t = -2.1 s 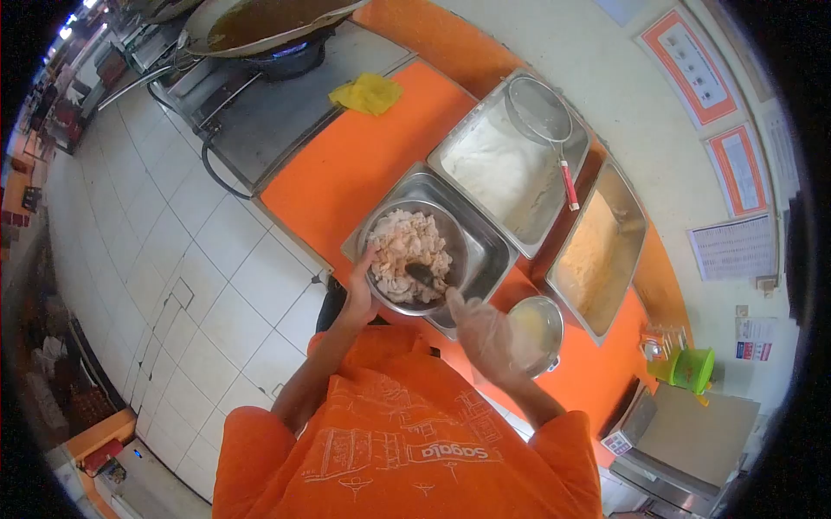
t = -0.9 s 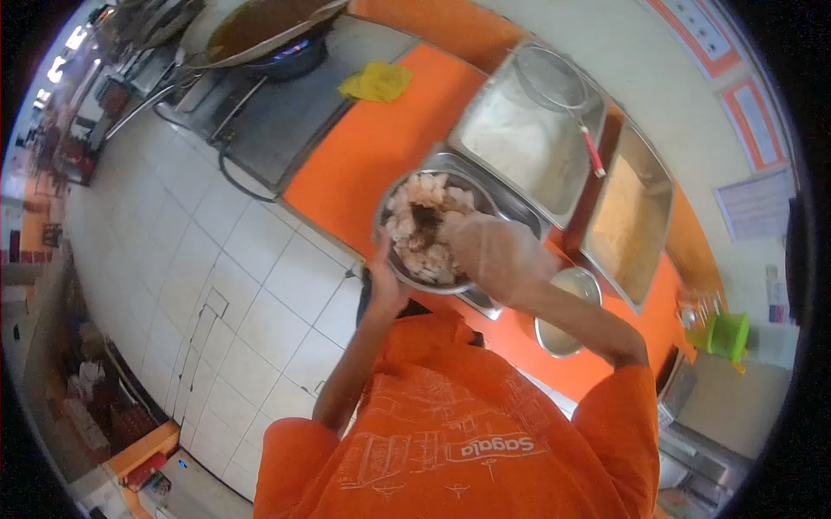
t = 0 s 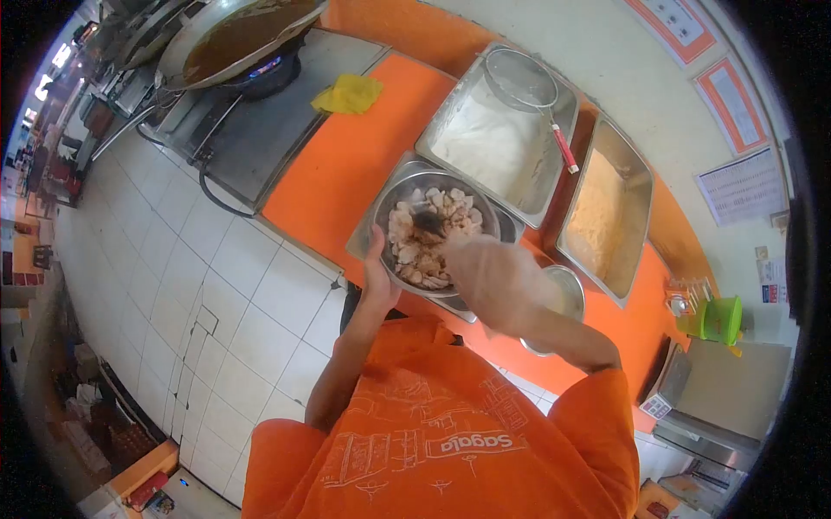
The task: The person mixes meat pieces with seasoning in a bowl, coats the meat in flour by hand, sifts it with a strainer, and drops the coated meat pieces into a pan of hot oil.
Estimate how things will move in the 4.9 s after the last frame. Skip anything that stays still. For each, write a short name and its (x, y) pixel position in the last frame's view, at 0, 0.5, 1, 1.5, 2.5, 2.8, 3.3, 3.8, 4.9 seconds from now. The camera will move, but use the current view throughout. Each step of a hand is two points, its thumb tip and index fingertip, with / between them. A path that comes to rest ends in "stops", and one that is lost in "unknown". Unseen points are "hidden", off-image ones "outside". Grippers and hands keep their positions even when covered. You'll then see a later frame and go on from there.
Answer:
round steel mixing bowl: (435, 234) (430, 238) (362, 212) (373, 225) (411, 236) (411, 243) (403, 227) (403, 234) (380, 231)
black spoon: (434, 227) (430, 236) (464, 233) (471, 232) (402, 219) (437, 212) (419, 254) (444, 215) (429, 215)
raw meat pieces: (431, 236) (425, 238) (362, 212) (373, 227) (404, 235) (407, 243) (402, 230) (399, 235) (377, 225)
left hand: (375, 224)/(400, 215) (370, 229)/(396, 218) (308, 223)/(327, 205) (316, 232)/(338, 215) (355, 228)/(377, 221) (356, 232)/(384, 225) (349, 225)/(374, 214) (342, 234)/(373, 220) (318, 236)/(345, 217)
right hand: (471, 277)/(474, 265) (483, 273)/(481, 263) (487, 260)/(487, 258) (493, 266)/(482, 265) (434, 257)/(434, 253) (470, 236)/(469, 236) (458, 290)/(457, 284) (478, 250)/(480, 248) (475, 237)/(477, 243)

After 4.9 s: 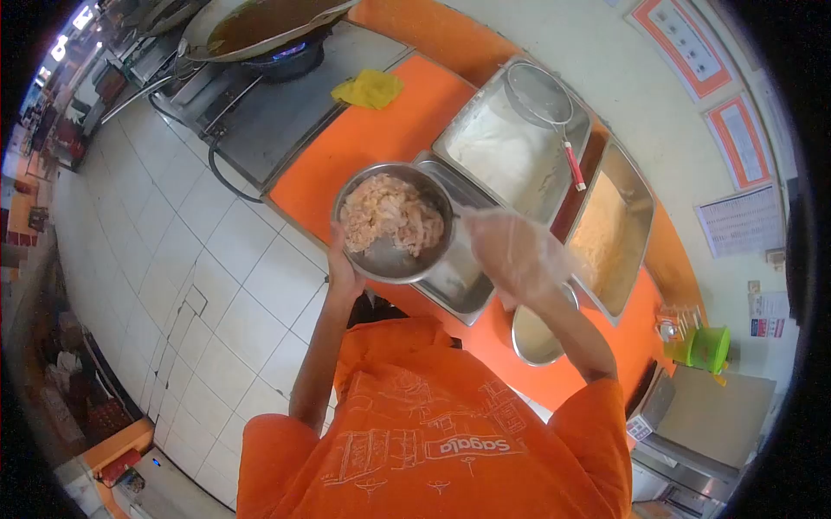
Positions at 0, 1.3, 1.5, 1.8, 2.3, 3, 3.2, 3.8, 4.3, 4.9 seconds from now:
round steel mixing bowl: (393, 223) (422, 223) (420, 221) (411, 220) (431, 238) (402, 205) (400, 208) (402, 206) (403, 215) (410, 210)
black spoon: (447, 211) (460, 192) (424, 219) (422, 224) (412, 211) (434, 215) (422, 239) (411, 238) (458, 201) (410, 212)
raw meat pieces: (391, 217) (422, 226) (418, 234) (407, 226) (427, 250) (400, 205) (403, 204) (401, 206) (401, 215) (404, 215)
left hand: (332, 221)/(359, 206) (363, 215)/(387, 208) (362, 211)/(388, 205) (353, 216)/(380, 207) (370, 220)/(393, 216) (349, 201)/(373, 192) (345, 207)/(368, 195) (345, 205)/(374, 195) (347, 222)/(369, 207) (357, 214)/(375, 206)
right hand: (489, 238)/(490, 244) (485, 225)/(485, 222) (475, 241)/(474, 236) (466, 254)/(465, 251) (455, 210)/(454, 208) (469, 236)/(470, 241) (474, 258)/(477, 263) (459, 267)/(461, 266) (492, 231)/(491, 230) (447, 238)/(448, 239)

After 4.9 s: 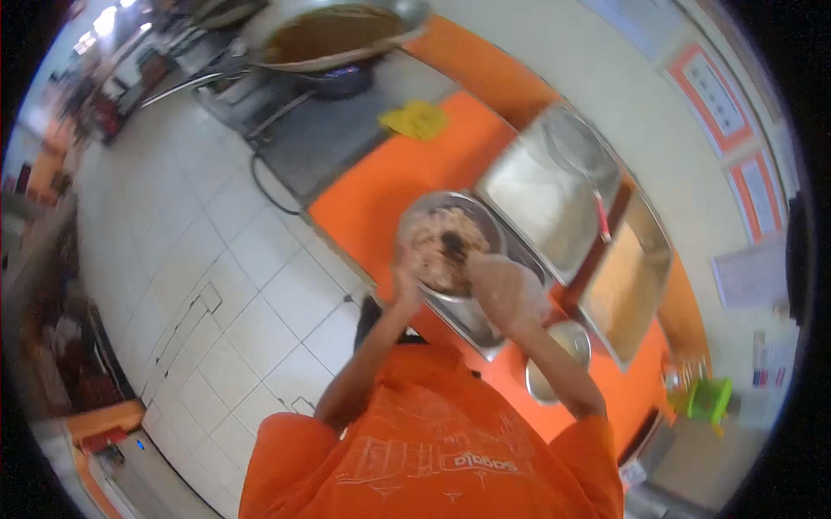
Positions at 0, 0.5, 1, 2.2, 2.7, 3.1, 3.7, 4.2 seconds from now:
round steel mixing bowl: (451, 245) (442, 229) (366, 181) (462, 203) (507, 212) (504, 230) (511, 222) (502, 228)
black spoon: (456, 248) (429, 239) (370, 203) (459, 203) (509, 214) (508, 220) (529, 215) (516, 235)
raw meat pieces: (444, 249) (443, 247) (362, 188) (451, 213) (502, 209) (495, 241) (508, 223) (505, 220)
left hand: (401, 242)/(417, 237) (399, 219)/(413, 218) (322, 173)/(351, 164) (419, 175)/(443, 184) (465, 187)/(478, 188) (468, 198)/(480, 206) (467, 193)/(482, 197) (456, 204)/(472, 209)
right hand: (487, 276)/(487, 277) (462, 256)/(468, 258) (385, 228)/(395, 238) (480, 238)/(482, 237) (526, 252)/(525, 252) (530, 248)/(531, 250) (542, 256)/(540, 256) (549, 263)/(549, 267)

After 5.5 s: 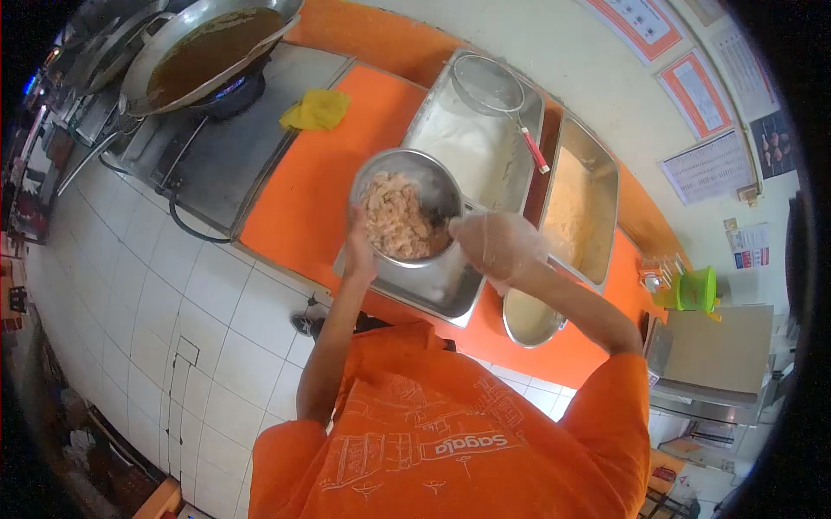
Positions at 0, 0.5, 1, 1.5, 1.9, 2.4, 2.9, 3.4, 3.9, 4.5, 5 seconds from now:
round steel mixing bowl: (405, 208) (403, 227) (421, 212) (414, 213) (412, 195) (430, 189) (437, 191) (445, 201) (437, 192) (437, 197) (448, 167)
black spoon: (439, 221) (422, 257) (426, 200) (451, 223) (433, 226) (435, 215) (438, 195) (444, 208) (447, 207) (457, 174) (487, 160)
raw meat pieces: (400, 218) (393, 233) (411, 214) (406, 215) (399, 208) (420, 192) (427, 188) (435, 203) (432, 200) (425, 203) (440, 176)
left hand: (353, 205)/(372, 198) (361, 213)/(364, 204) (368, 206)/(380, 200) (361, 202)/(380, 196) (363, 183)/(381, 179) (380, 176)/(396, 176) (383, 183)/(393, 182) (395, 190)/(407, 188) (390, 182)/(401, 180) (383, 183)/(401, 179) (407, 148)/(418, 148)
right hand: (479, 246)/(483, 251) (441, 257)/(436, 266) (463, 234)/(459, 225) (477, 236)/(477, 234) (473, 254)/(477, 254) (481, 249)/(481, 249) (470, 225)/(469, 224) (476, 245)/(480, 251) (488, 232)/(491, 235) (486, 198)/(483, 199) (501, 191)/(504, 196)

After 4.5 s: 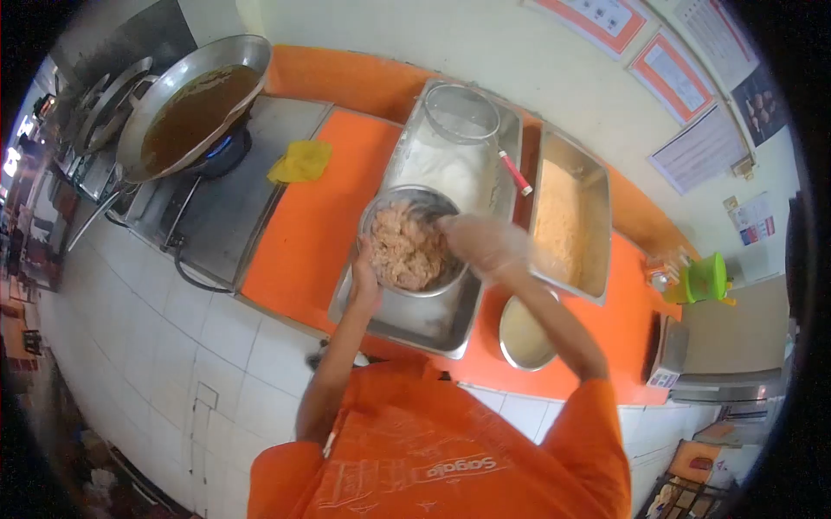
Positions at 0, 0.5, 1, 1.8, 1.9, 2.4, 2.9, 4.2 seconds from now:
round steel mixing bowl: (413, 240) (420, 210) (430, 186) (434, 172) (435, 177) (445, 169) (452, 163) (442, 146)
black spoon: (427, 217) (448, 200) (444, 193) (440, 185) (444, 178) (442, 184) (453, 177) (465, 190)
raw meat pieces: (405, 245) (409, 219) (422, 197) (425, 186) (431, 187) (437, 180) (440, 211) (440, 211)
left hand: (358, 234)/(378, 227) (376, 198)/(390, 194) (396, 172)/(398, 171) (415, 152)/(406, 142) (420, 157)/(410, 145) (437, 163)/(433, 148) (443, 157)/(452, 142) (426, 144)/(434, 123)
right hand: (458, 236)/(456, 238) (470, 229)/(473, 232) (470, 226)/(469, 230) (454, 202)/(454, 208) (453, 194)/(453, 199) (455, 206)/(455, 212) (475, 194)/(479, 197) (497, 197)/(496, 200)

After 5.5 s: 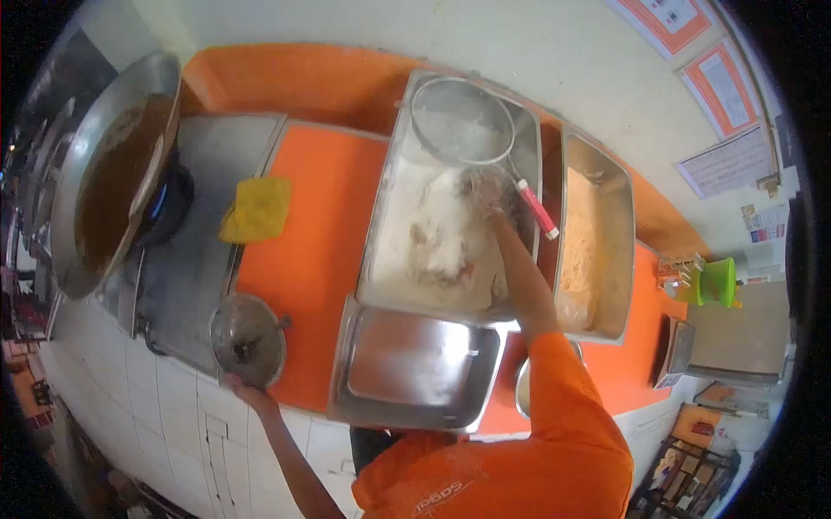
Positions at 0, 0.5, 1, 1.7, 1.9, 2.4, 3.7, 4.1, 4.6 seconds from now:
black spoon: (260, 337) (276, 349) stops
raw meat pieces: (441, 261) (441, 261) (441, 261) (441, 263) (441, 264) (444, 253) (437, 252) (415, 263) (429, 257)
left hand: (225, 373)/(226, 362) (232, 404)/(225, 394) (373, 285)/(354, 266) (368, 238)/(367, 247) stops
right hand: (479, 181)/(477, 171) (438, 165)/(434, 156) (423, 148)/(418, 140) (424, 257)/(411, 251) (429, 256)/(419, 245) (458, 256)/(446, 241) (446, 246)/(436, 221) (407, 262)/(394, 248) (437, 272)/(418, 260)

